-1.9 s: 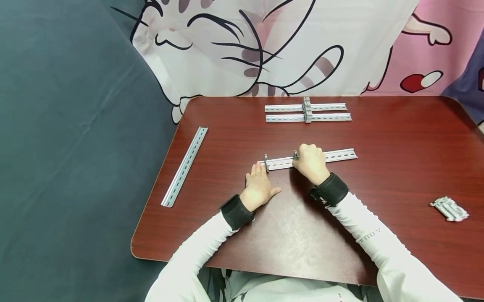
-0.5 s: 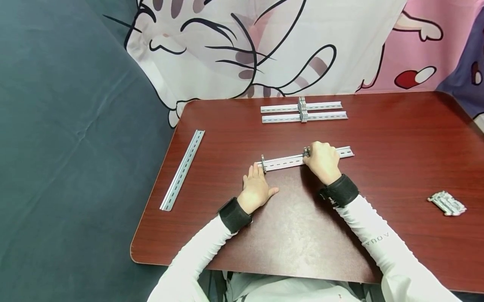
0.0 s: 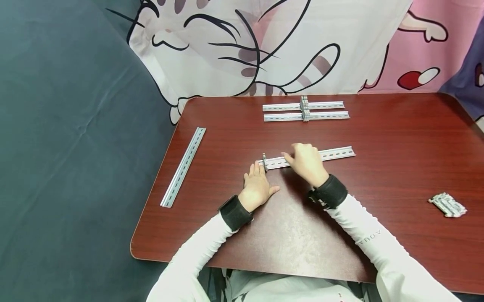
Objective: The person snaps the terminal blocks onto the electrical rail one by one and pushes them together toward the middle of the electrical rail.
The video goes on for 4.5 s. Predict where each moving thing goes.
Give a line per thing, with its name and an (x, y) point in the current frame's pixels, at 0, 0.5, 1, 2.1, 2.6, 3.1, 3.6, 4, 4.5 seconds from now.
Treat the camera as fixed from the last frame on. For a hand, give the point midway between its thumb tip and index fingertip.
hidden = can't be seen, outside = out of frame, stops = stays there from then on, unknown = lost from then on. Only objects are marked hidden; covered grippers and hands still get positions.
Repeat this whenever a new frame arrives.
slotted metal DIN rail: (306, 159) (306, 159) (306, 159) (306, 159) (306, 159) (306, 159) (305, 158) (306, 156) (308, 149)
gray terminal block: (265, 162) (265, 160) (279, 158) (304, 154) (304, 154) (305, 153) (306, 155) (307, 153) (308, 147)
right hand: (283, 155) (260, 167) (275, 164) (302, 160) (305, 154) (304, 161) (324, 156) (326, 160) (329, 154)

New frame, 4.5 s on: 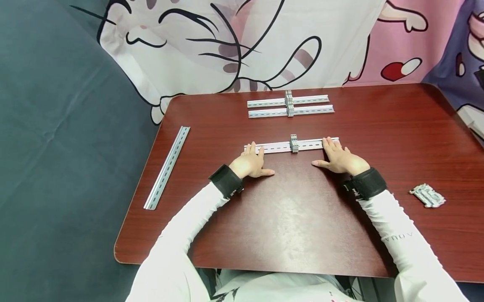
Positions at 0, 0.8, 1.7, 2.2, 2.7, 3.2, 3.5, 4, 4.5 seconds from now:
slotted metal DIN rail: (292, 146) (292, 131) (291, 124) stops
slotted metal DIN rail: (167, 168) (167, 168) (167, 168) (167, 168) (167, 168) (166, 167) (178, 171) (202, 177) (240, 173)
gray terminal block: (292, 143) (292, 129) (291, 122) stops
gray terminal block: (294, 143) (294, 129) (293, 122) stops
right hand: (313, 150) (311, 136) (308, 133) (317, 134) unknown

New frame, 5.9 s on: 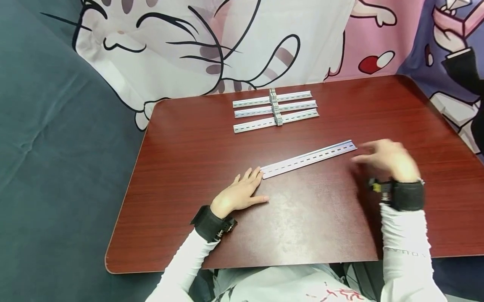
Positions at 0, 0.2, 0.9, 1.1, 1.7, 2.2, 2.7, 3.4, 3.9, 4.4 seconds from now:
gray terminal block: hidden hidden (412, 164) (397, 150) (276, 162) (267, 169) stops

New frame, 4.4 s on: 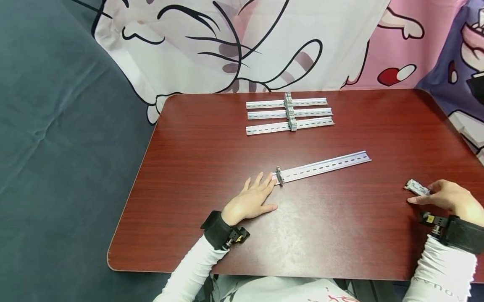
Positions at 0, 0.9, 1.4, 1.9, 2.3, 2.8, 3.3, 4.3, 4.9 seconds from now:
gray terminal block: (418, 188) (410, 186) (356, 168) (305, 167) (300, 171) stops
right hand: (418, 198) (412, 192) (356, 170) (304, 170) (299, 173) stops

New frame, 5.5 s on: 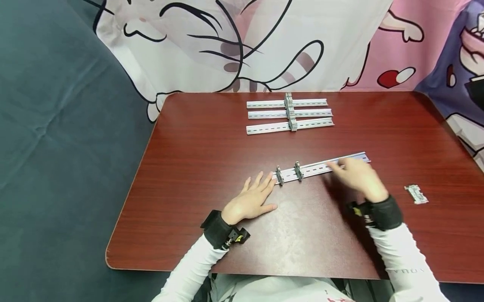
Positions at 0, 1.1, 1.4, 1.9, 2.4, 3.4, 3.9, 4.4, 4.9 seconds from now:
gray terminal block: (416, 195) (413, 188) (403, 181) (368, 162) (352, 153) (349, 158) (346, 158) stops
right hand: (327, 170) (414, 196) (404, 183) (365, 163) (352, 153) (348, 156) (345, 158) stops

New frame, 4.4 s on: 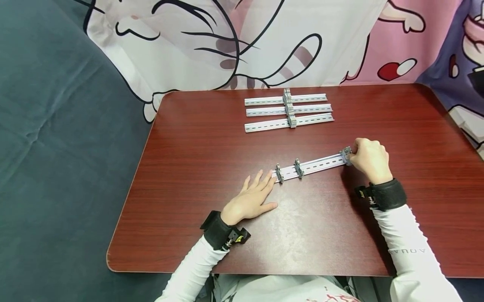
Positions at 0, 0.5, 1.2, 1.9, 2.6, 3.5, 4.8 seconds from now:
gray terminal block: (346, 155) (343, 155) (343, 155) (344, 156) (341, 157) (331, 159) (329, 160)
right hand: (348, 156) (345, 156) (344, 157) (342, 158) (339, 159) (330, 162) (329, 162)

